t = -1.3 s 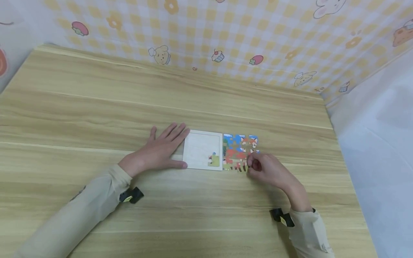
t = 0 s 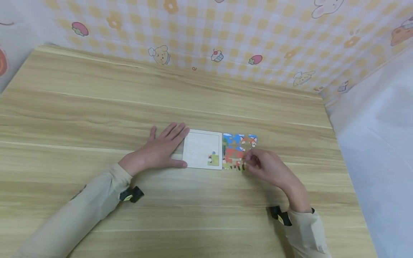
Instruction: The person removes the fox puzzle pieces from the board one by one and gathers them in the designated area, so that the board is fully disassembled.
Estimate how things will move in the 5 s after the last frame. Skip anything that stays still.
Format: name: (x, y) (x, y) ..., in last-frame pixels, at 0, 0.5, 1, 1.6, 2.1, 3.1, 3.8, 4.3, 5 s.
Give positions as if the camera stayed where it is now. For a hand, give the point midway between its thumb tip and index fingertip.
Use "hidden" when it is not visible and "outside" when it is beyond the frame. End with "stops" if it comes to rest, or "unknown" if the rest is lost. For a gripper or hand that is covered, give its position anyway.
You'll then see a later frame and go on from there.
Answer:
green corner puzzle piece: (214, 159) (214, 159) (214, 159) (214, 159) (214, 159) (213, 160) (223, 161) (234, 164) (248, 166)
right hand: (245, 166) (222, 160) (214, 161) (213, 161) (215, 161) (216, 160) (225, 162) (237, 167) (251, 168)

